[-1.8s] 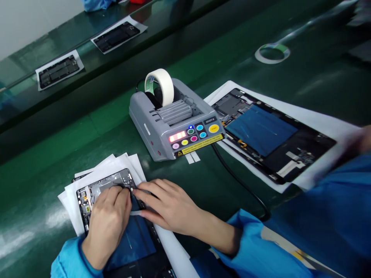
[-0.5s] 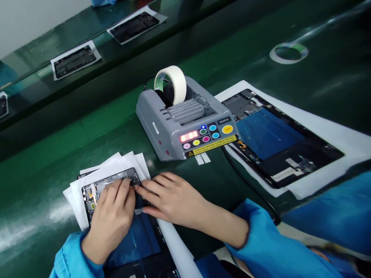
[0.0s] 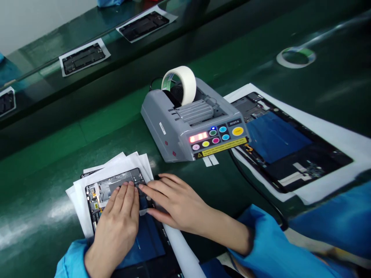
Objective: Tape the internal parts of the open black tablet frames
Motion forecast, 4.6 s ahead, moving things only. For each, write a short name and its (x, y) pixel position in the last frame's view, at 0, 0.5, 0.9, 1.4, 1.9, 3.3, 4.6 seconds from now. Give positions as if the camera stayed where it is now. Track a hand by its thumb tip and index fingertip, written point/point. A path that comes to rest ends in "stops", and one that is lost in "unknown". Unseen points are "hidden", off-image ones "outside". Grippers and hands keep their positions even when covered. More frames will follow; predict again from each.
white tape strip: (143, 212) (143, 211) (166, 216) (169, 219) (142, 223) (143, 219) (134, 186)
left hand: (135, 207)/(137, 189) (134, 205)/(138, 190) (140, 201)/(142, 196) (147, 194)/(142, 201) (136, 191)/(134, 196) (126, 207)/(132, 189) (128, 205)/(134, 189)
right hand: (147, 207)/(139, 189) (147, 206)/(140, 189) (175, 217)/(166, 206) (175, 219)/(171, 212) (143, 223)/(139, 192) (149, 213)/(139, 193) (141, 195)/(136, 187)

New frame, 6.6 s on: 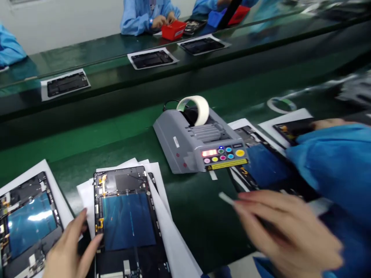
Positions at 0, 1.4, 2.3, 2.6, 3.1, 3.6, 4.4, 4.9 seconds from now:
open black tablet frame: (129, 228) (130, 216) (125, 215) (127, 216) (127, 217) (130, 219) (132, 224) (130, 219)
white tape strip: (227, 198) (106, 196) (103, 178) (102, 178) (102, 179) (104, 180) stops
left hand: (99, 238)/(91, 211) (107, 199)/(104, 183) (106, 196)/(105, 184) (105, 196)/(105, 183) (106, 197)/(105, 183) (103, 198)/(104, 182) (104, 200)/(104, 183) (103, 195)/(106, 182)
right hand: (225, 199)/(222, 206) (112, 190)/(110, 182) (108, 181)/(107, 180) (107, 184)/(108, 182) (108, 186)/(108, 184) (113, 188)/(109, 185) (116, 196)/(107, 181) (216, 178)/(224, 174)

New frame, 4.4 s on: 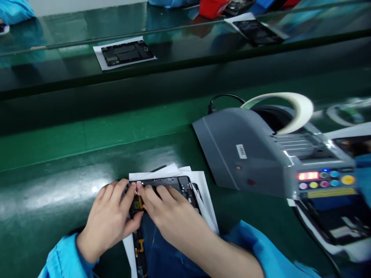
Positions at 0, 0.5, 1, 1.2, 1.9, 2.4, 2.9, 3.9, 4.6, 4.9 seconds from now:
open black tablet frame: (173, 241) (173, 235) (175, 248) (182, 250) (180, 248) (179, 249) (182, 252) (181, 253) (180, 253) (180, 250)
white tape strip: (291, 202) (304, 193) outside (187, 277) (160, 259) (165, 272) (162, 254) (147, 210) (148, 208) (153, 205)
left hand: (137, 209)/(135, 186) (136, 202)/(138, 187) (136, 232)/(137, 214) (141, 230)/(140, 210) (148, 233)/(144, 212) (147, 234)/(143, 212) (146, 232)/(144, 210) (146, 234)/(144, 211) (145, 230)/(140, 206) (143, 228)/(140, 204)
right hand: (151, 205)/(138, 185) (298, 199)/(327, 200) outside/(229, 258) (178, 270)/(162, 226) (156, 253)/(148, 217) (160, 263)/(151, 223) (160, 244)/(148, 214) (160, 213)/(147, 209) (161, 212)/(146, 204) (241, 227)/(222, 219)

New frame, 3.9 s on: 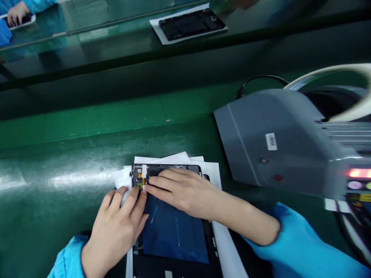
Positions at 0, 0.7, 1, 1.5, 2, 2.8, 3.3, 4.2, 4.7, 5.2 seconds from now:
open black tablet frame: (175, 230) (175, 231) (176, 229) (173, 224) (186, 232) (184, 224) (183, 223) (179, 224) (187, 225) (187, 225)
white tape strip: (146, 188) (148, 187) (153, 184) (153, 184) hidden hidden hidden hidden hidden hidden
white tape strip: (343, 206) (343, 206) (343, 206) (346, 190) (210, 224) (190, 215) (184, 217) (183, 213) (200, 237) (199, 236)
left hand: (144, 210)/(144, 191) (144, 206)/(142, 187) (142, 205)/(142, 184) (140, 203)/(141, 181) (184, 190)/(181, 187) (197, 186)/(192, 183) (189, 197)/(191, 180) (184, 196)/(189, 181) (202, 192)/(195, 183) (186, 177)/(188, 183)
right hand: (159, 191)/(148, 189) (161, 192)/(147, 185) (247, 216)/(226, 207) outside (237, 225)/(220, 202) (200, 210)/(200, 196) (201, 213)/(200, 207) (195, 207)/(196, 195) (225, 236)/(212, 215) (223, 236)/(205, 212)

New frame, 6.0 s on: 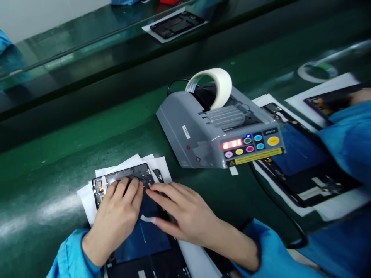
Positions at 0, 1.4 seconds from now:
white tape strip: (147, 219) (145, 181)
right hand: (154, 213)/(148, 192) (155, 200)/(146, 183)

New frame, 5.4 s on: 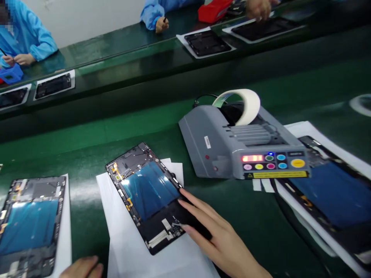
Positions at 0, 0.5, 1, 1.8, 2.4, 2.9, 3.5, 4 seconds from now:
open black tablet frame: (151, 196) (148, 206) (144, 212) (137, 205) (137, 204) (142, 208) (147, 206) (147, 209)
white tape strip: (179, 225) hidden hidden (111, 171) (111, 172) (114, 173) (117, 169) (117, 169)
white tape strip: (267, 185) (267, 185) (267, 185) hidden hidden hidden (272, 183) (281, 210)

